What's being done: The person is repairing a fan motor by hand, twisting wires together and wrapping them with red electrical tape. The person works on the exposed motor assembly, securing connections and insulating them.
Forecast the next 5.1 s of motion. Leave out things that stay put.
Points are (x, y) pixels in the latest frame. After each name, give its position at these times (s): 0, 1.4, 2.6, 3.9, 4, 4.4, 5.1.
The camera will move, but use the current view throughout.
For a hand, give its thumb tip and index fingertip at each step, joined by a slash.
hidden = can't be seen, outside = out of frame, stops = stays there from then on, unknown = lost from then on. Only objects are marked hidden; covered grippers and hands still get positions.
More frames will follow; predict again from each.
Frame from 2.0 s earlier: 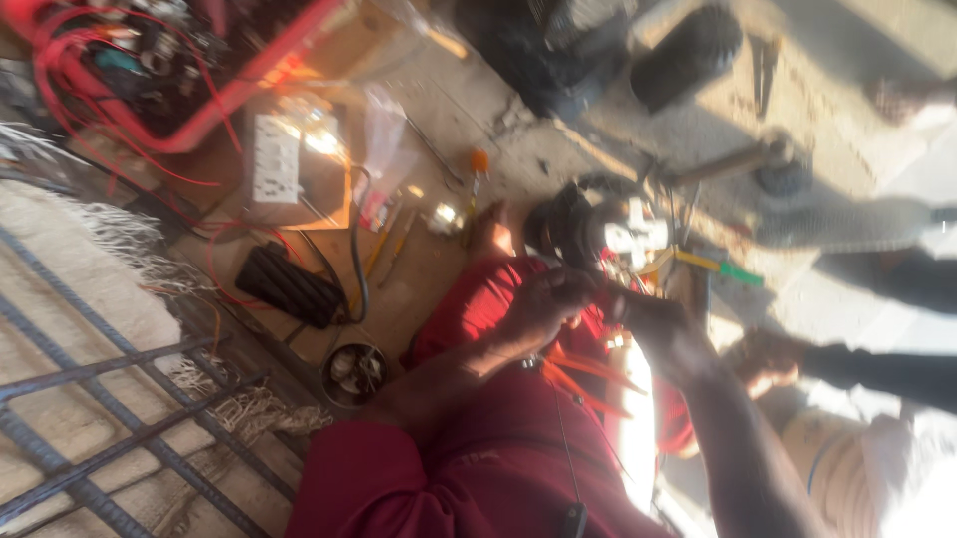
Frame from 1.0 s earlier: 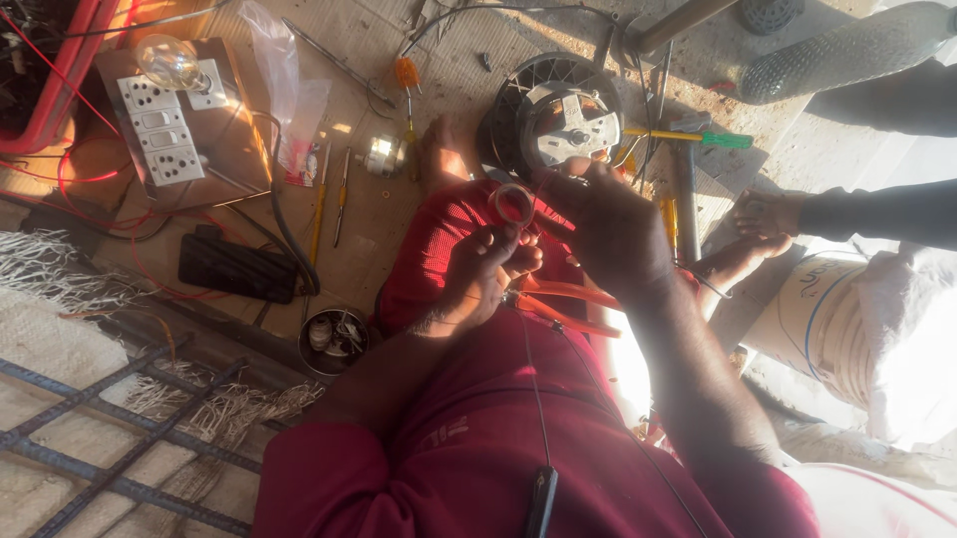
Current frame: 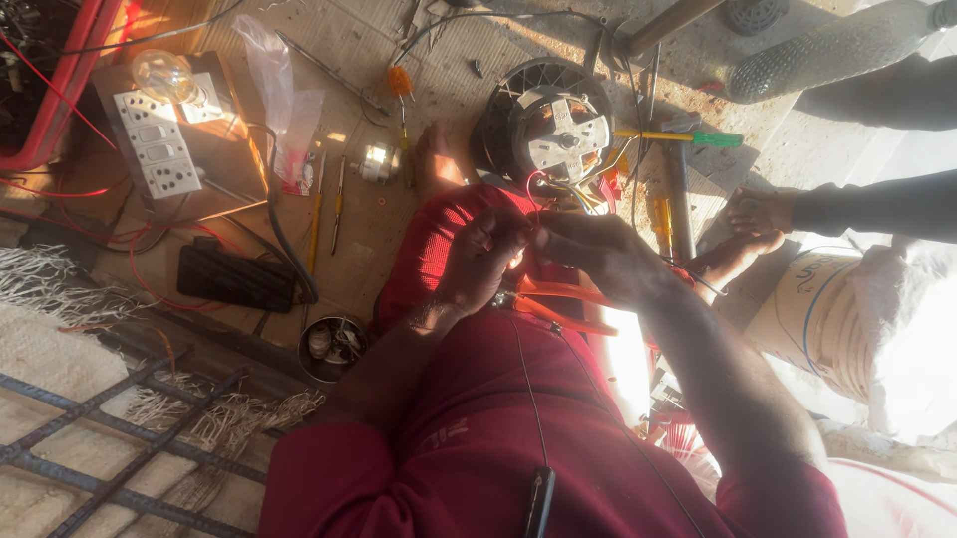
left hand: (526, 234)/(528, 233) (526, 232)/(528, 228) (537, 241)/(552, 241) (530, 221)/(538, 216) (531, 208)/(536, 205) (518, 183)/(518, 189) (501, 187)/(509, 179)
right hand: (543, 241)/(534, 234) (555, 222)/(539, 214) (556, 248)/(563, 246) (546, 234)/(547, 226) (559, 221)/(551, 227) (597, 206)/(577, 207) (780, 247)/(764, 241)

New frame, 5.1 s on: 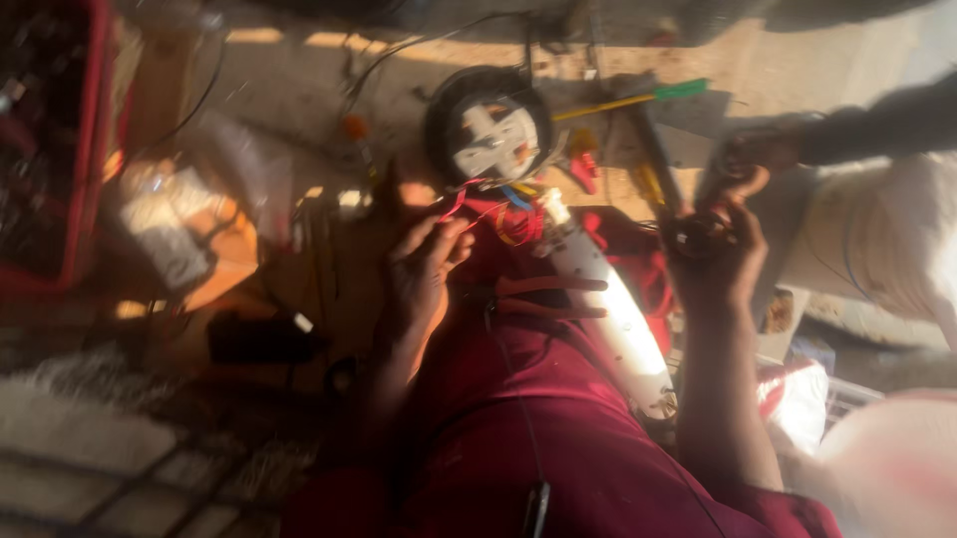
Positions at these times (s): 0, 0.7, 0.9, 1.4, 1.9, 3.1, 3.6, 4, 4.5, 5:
red electrical tape roll: (697, 236) (690, 170) (575, 180) (523, 188) (552, 183) (607, 175) (570, 190) (567, 174) (568, 176) (596, 191)
bundle of red motor wires: (476, 212) (513, 257) (520, 252) (511, 245) (513, 249) (502, 246) (506, 245) (514, 227) (530, 211) (546, 196)
left hand: (447, 229)/(455, 220) (489, 274)/(503, 269) (499, 268)/(516, 276) (513, 260)/(526, 265) (507, 262)/(511, 248) (488, 247)/(492, 240) (503, 255)/(508, 244) (520, 247)/(530, 239) (537, 244)/(550, 224) (544, 209)/(546, 199)
right hand: (730, 203)/(714, 203) (704, 171)/(676, 159) (553, 229)/(546, 220) (508, 243)/(518, 231) (524, 230)/(540, 217) (560, 218)/(565, 218) (535, 248)/(543, 221) (527, 237)/(546, 221) (528, 226)/(540, 215) (553, 230)/(554, 191)

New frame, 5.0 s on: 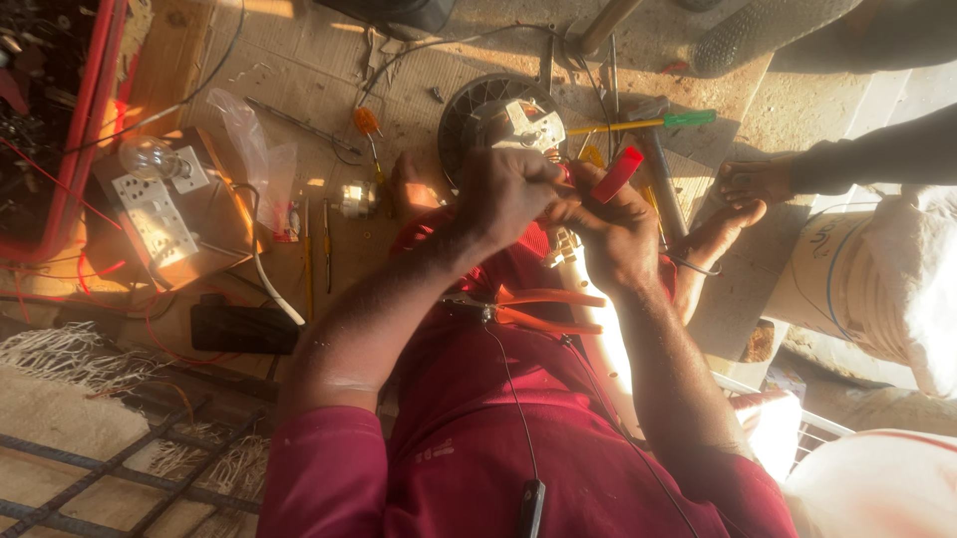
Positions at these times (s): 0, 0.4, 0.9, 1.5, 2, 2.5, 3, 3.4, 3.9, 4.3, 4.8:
red electrical tape roll: (616, 173) (614, 177) (632, 175) (617, 187) (625, 181) (541, 283) (553, 226) (556, 227) (552, 229) (561, 228) (551, 187)
bundle of red motor wires: (565, 173) (563, 181) (573, 193) (554, 215) (560, 217) (568, 207) (570, 204) (573, 209) (575, 208) (576, 201) (559, 218)
left hand: (561, 186)/(564, 176) (576, 193)/(600, 137) (554, 201)/(560, 189) (535, 214)/(532, 214) (534, 213)/(540, 200) (537, 195)/(546, 189) (542, 202)/(552, 179) (541, 212)/(561, 166) (542, 209)/(553, 197) (534, 205)/(550, 198) (542, 208)/(552, 203)
right hand: (569, 207)/(573, 170) (566, 199)/(565, 177) (588, 211)/(586, 193) (589, 219)/(584, 204) (593, 208)/(589, 195) (561, 301)/(536, 285) (551, 239)/(537, 233) (555, 239)/(536, 235) (553, 249)/(545, 224) (589, 232)/(554, 219) (580, 217)/(562, 194)

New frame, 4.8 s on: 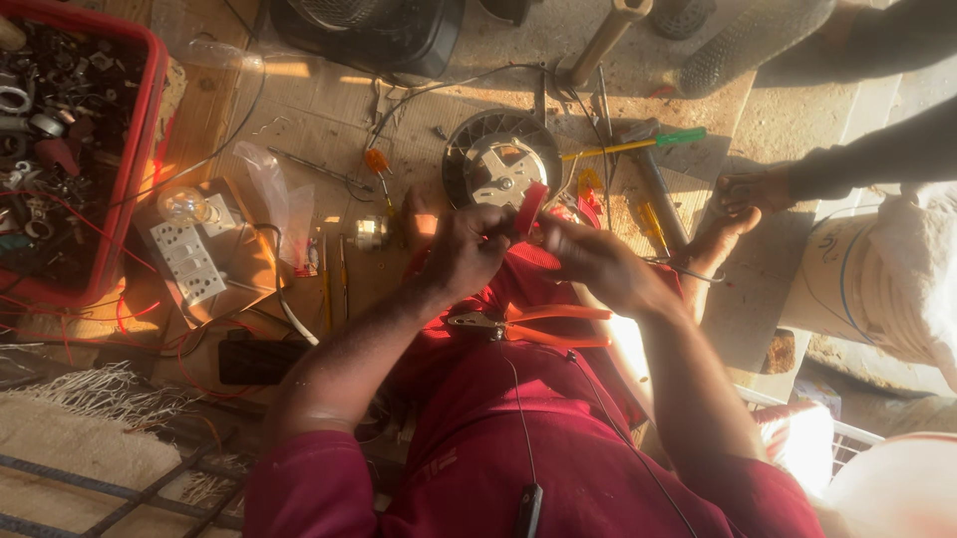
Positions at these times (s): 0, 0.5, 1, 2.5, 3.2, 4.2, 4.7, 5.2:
red electrical tape roll: (528, 211) (536, 200) (567, 195) (664, 258) (544, 246) (543, 238) (545, 237) (564, 206)
bundle of red motor wires: (538, 239) (542, 230) (546, 227) (578, 217) (567, 220) (559, 219) (557, 219) (554, 243)
left hand: (520, 231)/(529, 226) (520, 227)/(528, 226) (528, 227)/(533, 223) (554, 200)/(560, 191) (533, 227)/(537, 229) (528, 217)/(535, 209) (528, 209)/(536, 202) (533, 227)/(537, 225)
right hand: (556, 236)/(542, 216) (557, 229)/(551, 237) (572, 239)/(561, 232) (673, 241)/(654, 244) (559, 234)/(555, 238) (551, 256)/(548, 241) (551, 256)/(546, 254) (639, 186)/(605, 181)

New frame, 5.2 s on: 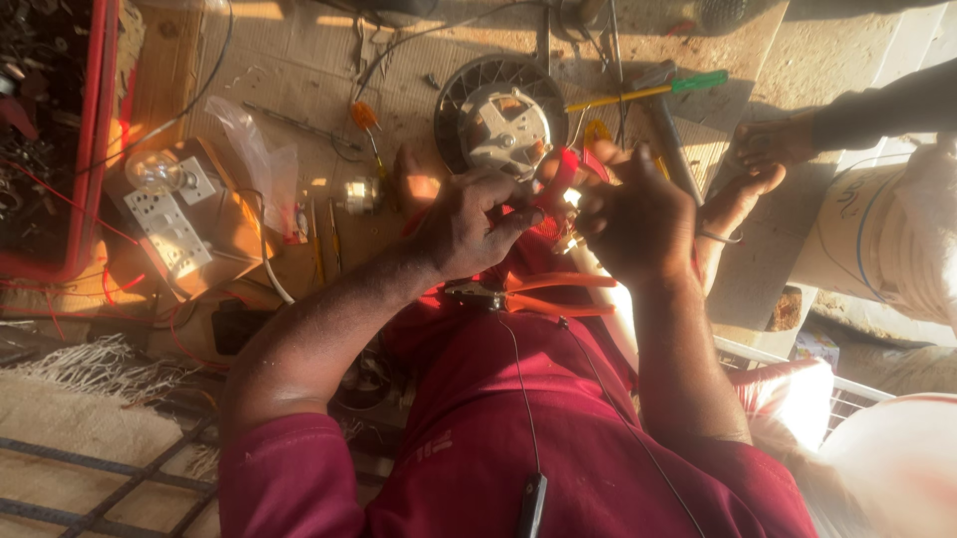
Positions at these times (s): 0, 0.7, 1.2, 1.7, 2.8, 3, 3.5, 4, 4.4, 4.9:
red electrical tape roll: (558, 179) (537, 211) (522, 233) (522, 215) (523, 207) (519, 203) (520, 206) (530, 155) (518, 207) (536, 213)
bundle of red motor wires: (547, 221) (550, 196) (552, 224) (556, 203) (551, 197) (541, 195) (540, 192) (535, 202) (537, 195) (558, 196)
grey strap: hidden (381, 201) (381, 201) (332, 133) (734, 216) (790, 228) (776, 210) stops
left hand: (524, 204)/(529, 201) (533, 178)/(542, 170) (531, 193)/(529, 202) (537, 181)/(535, 182) (526, 170)/(531, 171) (517, 177)/(523, 172) (517, 173)/(520, 174) (526, 163)/(497, 192) (523, 165)/(500, 197) (544, 197)/(537, 187)
right hand: (639, 156)/(603, 151) (562, 223)/(559, 194) (662, 204)/(662, 185) (830, 245)/(838, 226) (866, 289)/(883, 268) (746, 273)/(755, 241) (518, 245)/(534, 222) (597, 210)/(558, 209) (515, 242)/(529, 215) (542, 230)/(534, 220)

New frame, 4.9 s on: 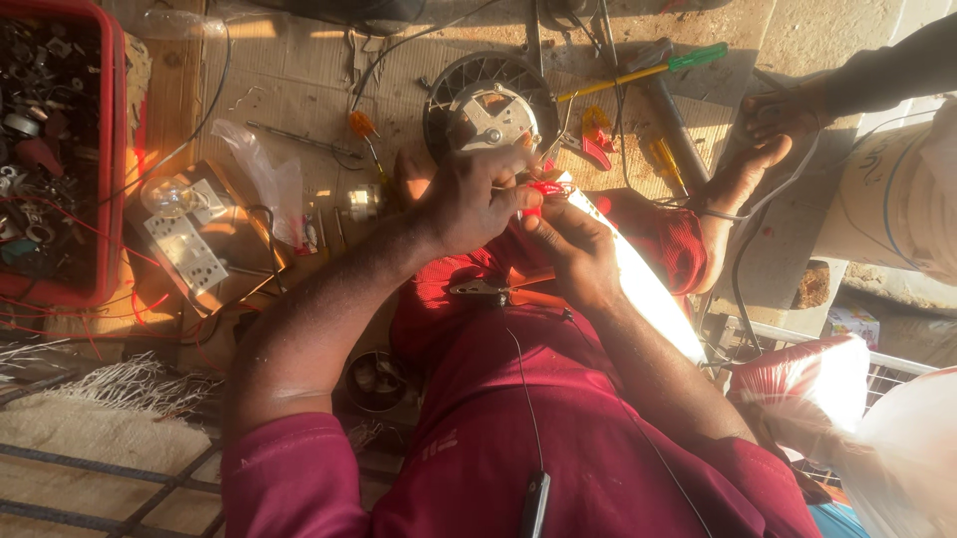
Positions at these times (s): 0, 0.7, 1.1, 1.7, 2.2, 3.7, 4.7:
red electrical tape roll: (531, 206) (509, 152) (526, 190) (550, 223) (538, 163) (558, 180) (536, 162)
bundle of red motor wires: (549, 188) (537, 180) (548, 198) (538, 198) (548, 202) (547, 210) (550, 195)
left hand: (535, 190)/(528, 180) (519, 166)/(507, 192) (523, 166)/(524, 203) (523, 200)/(538, 186) (548, 189)/(497, 213) (550, 203)/(506, 210) (543, 169)/(513, 198)
right hand: (537, 223)/(530, 213) (547, 218)/(550, 188) (515, 226)/(512, 218) (604, 195)/(565, 203) (600, 200)/(595, 153) (616, 182)/(618, 139) (561, 202)/(560, 183)

